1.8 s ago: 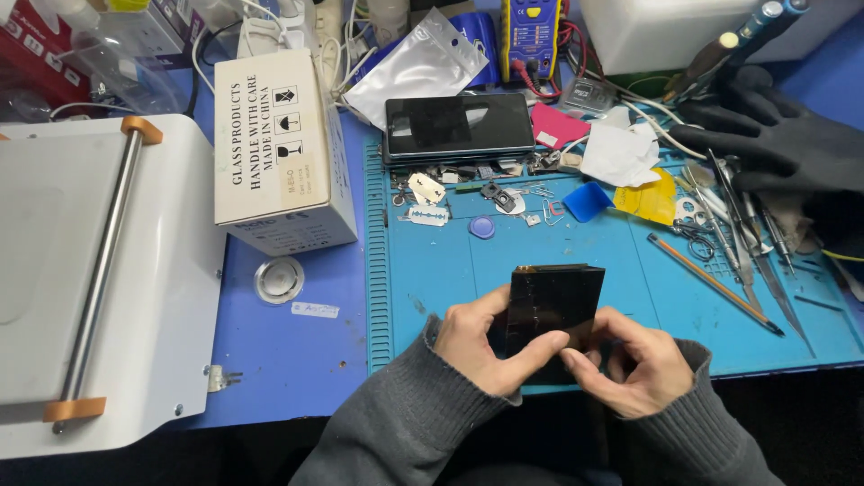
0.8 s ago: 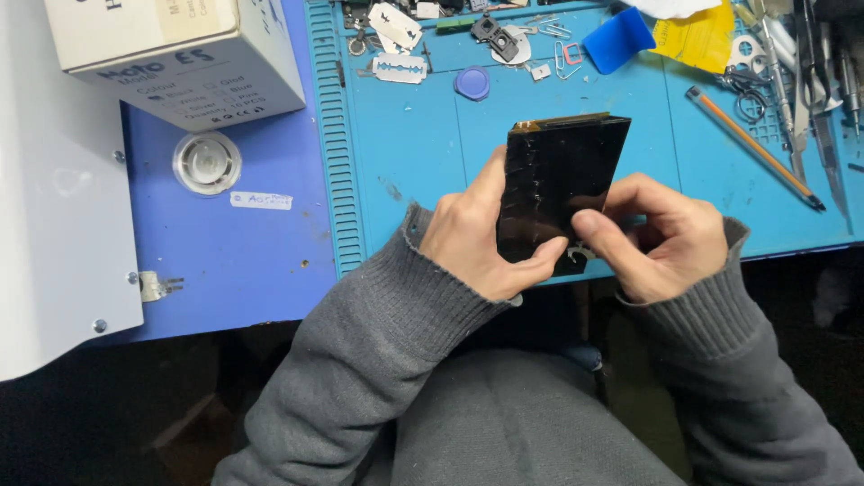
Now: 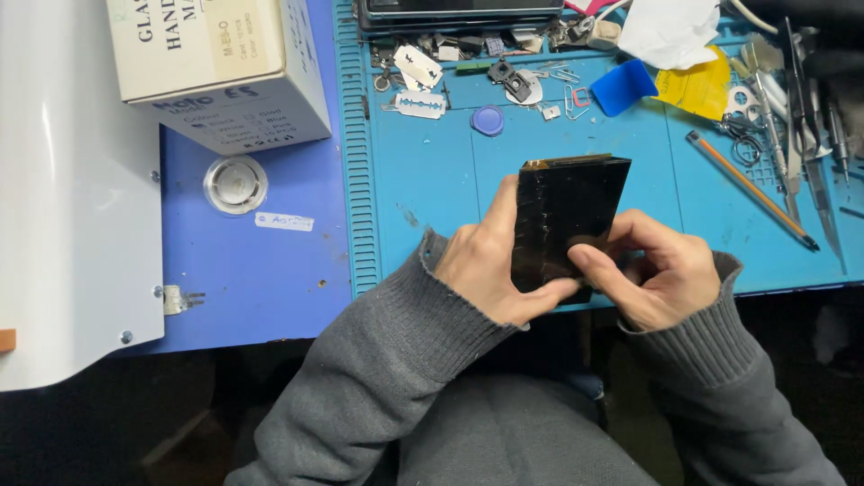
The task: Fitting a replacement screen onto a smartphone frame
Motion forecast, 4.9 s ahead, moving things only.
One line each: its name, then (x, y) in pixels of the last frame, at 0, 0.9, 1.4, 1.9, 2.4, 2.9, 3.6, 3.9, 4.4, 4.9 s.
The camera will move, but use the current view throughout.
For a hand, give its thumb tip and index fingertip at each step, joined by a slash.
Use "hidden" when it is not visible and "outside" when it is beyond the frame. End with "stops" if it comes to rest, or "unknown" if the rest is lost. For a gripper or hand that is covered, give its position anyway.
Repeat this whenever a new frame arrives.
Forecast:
left hand: (572, 282)/(534, 178) (583, 257)/(544, 193) (571, 284)/(531, 170) (562, 266)/(561, 216) (563, 261)/(538, 264) (565, 259)/(544, 257) (562, 257)/(532, 263) (562, 256)/(541, 262) stops
right hand: (581, 253)/(605, 262) (582, 273)/(593, 258) (583, 254)/(601, 258) (586, 274)/(592, 248) (586, 282)/(591, 254) (579, 286)/(589, 263) (576, 264)/(598, 273) (581, 279)/(589, 262) stops

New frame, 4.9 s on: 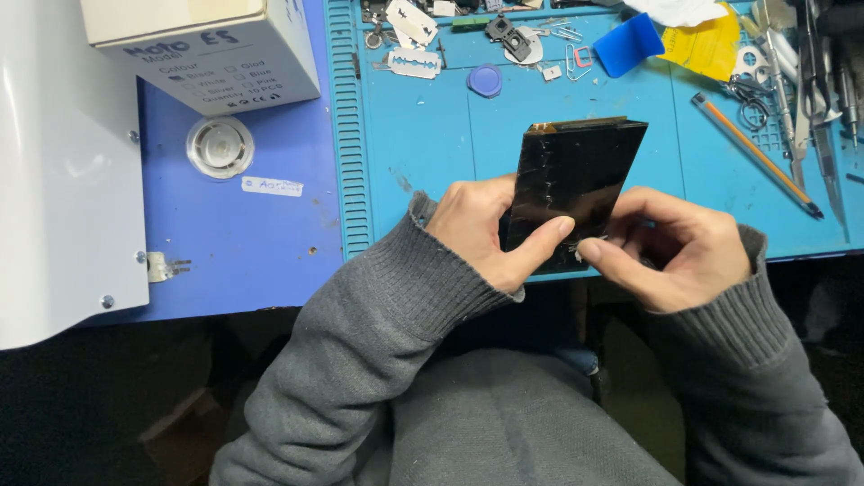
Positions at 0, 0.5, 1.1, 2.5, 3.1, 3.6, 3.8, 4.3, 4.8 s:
black phone display panel: (568, 197) (568, 195) (565, 194) (564, 192) (565, 195) (567, 197) (535, 158) (524, 128) (545, 126)
left hand: (562, 222)/(538, 227) (563, 223)/(545, 223) (560, 220)/(536, 225) (561, 217)/(530, 224) (558, 220)/(533, 226) (557, 224)/(542, 223) (541, 187)/(536, 171) (431, 92)/(582, 75) (491, 87)/(604, 83)
right hand: (585, 246)/(593, 226) (574, 241)/(594, 227) (573, 237)/(592, 232) (568, 237)/(599, 226) (574, 251)/(598, 229) (574, 257)/(593, 231) (613, 237)/(600, 208) (589, 216)/(579, 205) (569, 179)/(550, 202)

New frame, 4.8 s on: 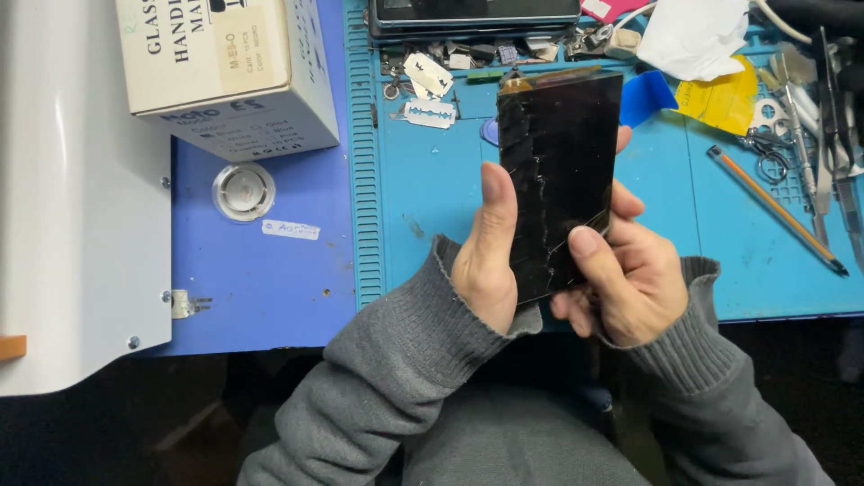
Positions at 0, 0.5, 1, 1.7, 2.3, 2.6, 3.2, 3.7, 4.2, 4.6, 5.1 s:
black phone display panel: (556, 186) (591, 191) (591, 201) (575, 197) (572, 193) (570, 194) (569, 194) (565, 194) (570, 201) (551, 187) (546, 182)
left hand: (502, 166)/(615, 153) (514, 183)/(521, 259) (515, 189)/(555, 273) (501, 169)/(598, 242) (495, 166)/(627, 203) (495, 162)/(629, 197) (495, 158)/(625, 205) (497, 153)/(632, 200) (501, 172)/(627, 203) (477, 202)/(612, 187) (487, 198)/(579, 182)
right hand: (581, 232)/(562, 251) (582, 251)/(570, 287) (577, 266)/(562, 291) (577, 278)/(547, 251) (570, 278)/(552, 275) (571, 280)/(541, 204) (581, 281)/(554, 261) (577, 280)/(561, 294) (596, 265)/(566, 261) (595, 229)/(558, 257) (613, 229)/(592, 267)

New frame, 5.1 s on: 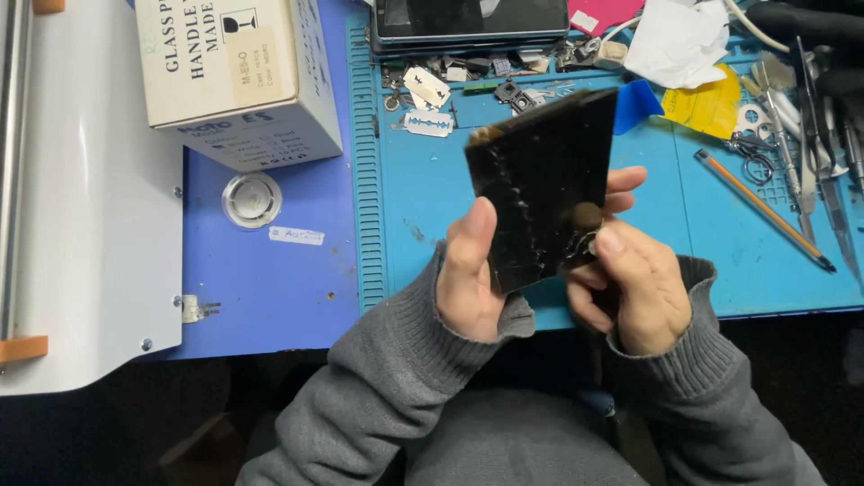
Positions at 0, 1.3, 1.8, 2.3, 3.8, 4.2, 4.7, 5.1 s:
black phone display panel: (543, 186) (527, 214) (526, 213) (534, 210) (535, 190) stops
left hand: (487, 202)/(574, 186) (440, 215)/(531, 191) (443, 213)/(529, 192) (447, 213)/(535, 190) (444, 176)/(604, 171) stops
right hand: (608, 230)/(589, 267) (590, 230)/(553, 237) (592, 227)/(560, 240) (597, 229)/(580, 271) (602, 235)/(570, 249) (589, 234)/(579, 261) (582, 240)/(577, 269) (579, 234)/(582, 265)

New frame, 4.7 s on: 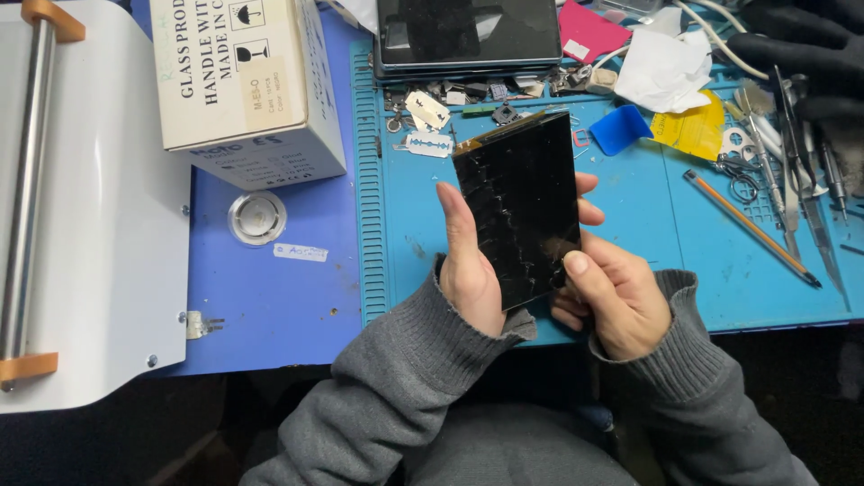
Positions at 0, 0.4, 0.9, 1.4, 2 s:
left hand: (438, 191)/(586, 191) (439, 196)/(587, 193) (442, 194)/(589, 191) (436, 183)/(582, 182) (421, 194)/(569, 179)

